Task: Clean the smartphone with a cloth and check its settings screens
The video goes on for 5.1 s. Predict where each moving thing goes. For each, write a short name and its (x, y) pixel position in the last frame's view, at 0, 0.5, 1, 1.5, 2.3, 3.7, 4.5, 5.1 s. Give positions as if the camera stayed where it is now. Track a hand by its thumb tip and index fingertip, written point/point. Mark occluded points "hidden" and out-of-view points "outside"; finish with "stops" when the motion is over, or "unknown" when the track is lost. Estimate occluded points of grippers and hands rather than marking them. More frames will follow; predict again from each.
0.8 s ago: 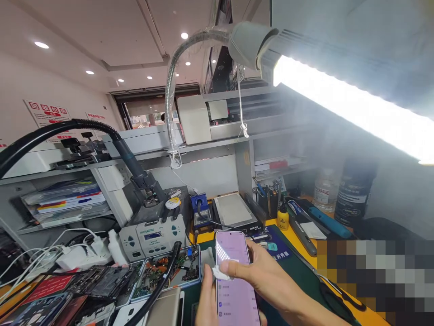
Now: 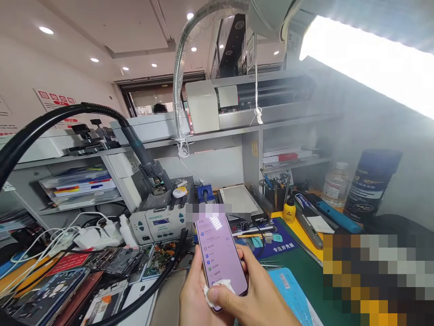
smartphone with lit screen: (220, 256) (215, 253) (221, 256) (218, 257) (226, 261) (226, 260) (226, 261) (230, 262)
small white cleaning cloth: (218, 292) (238, 289) (238, 284) (235, 285) (277, 219) hidden hidden (271, 254)
left hand: (208, 243)/(231, 242) (199, 240)/(230, 241) (205, 242)/(231, 241) (202, 244)/(226, 242) (211, 243)/(242, 250) (206, 244)/(234, 238) (205, 247)/(249, 256) (210, 247)/(234, 244)
right hand: (217, 291)/(219, 253) (230, 292)/(218, 256) (234, 271)/(234, 265) (230, 278)/(232, 263) (267, 213)/(272, 224) (237, 272)/(237, 283) (243, 316)/(230, 279) (251, 270)/(242, 241)

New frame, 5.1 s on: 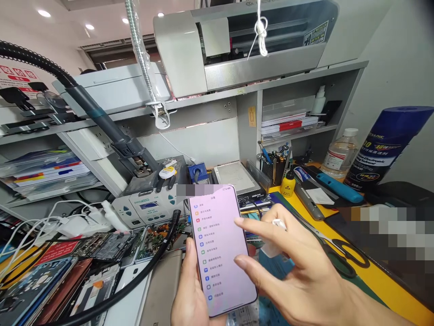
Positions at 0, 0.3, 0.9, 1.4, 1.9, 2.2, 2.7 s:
smartphone with lit screen: (222, 249) (225, 250) (222, 240) (238, 230) (242, 235) (240, 236) (236, 240)
small white cleaning cloth: (274, 238) (267, 242) (276, 237) (306, 224) (299, 223) (296, 225) hidden
left hand: (198, 234)/(228, 228) (197, 234)/(236, 234) (193, 232)/(236, 222) (210, 224)/(241, 200) (210, 225)/(255, 210) (209, 225)/(261, 216) (205, 229)/(255, 219)
right hand: (249, 256)/(238, 225) (246, 264)/(242, 214) (274, 249)/(243, 202) (294, 235)/(266, 180) (294, 227)/(263, 184) (291, 227)/(260, 189) (298, 238)/(259, 201)

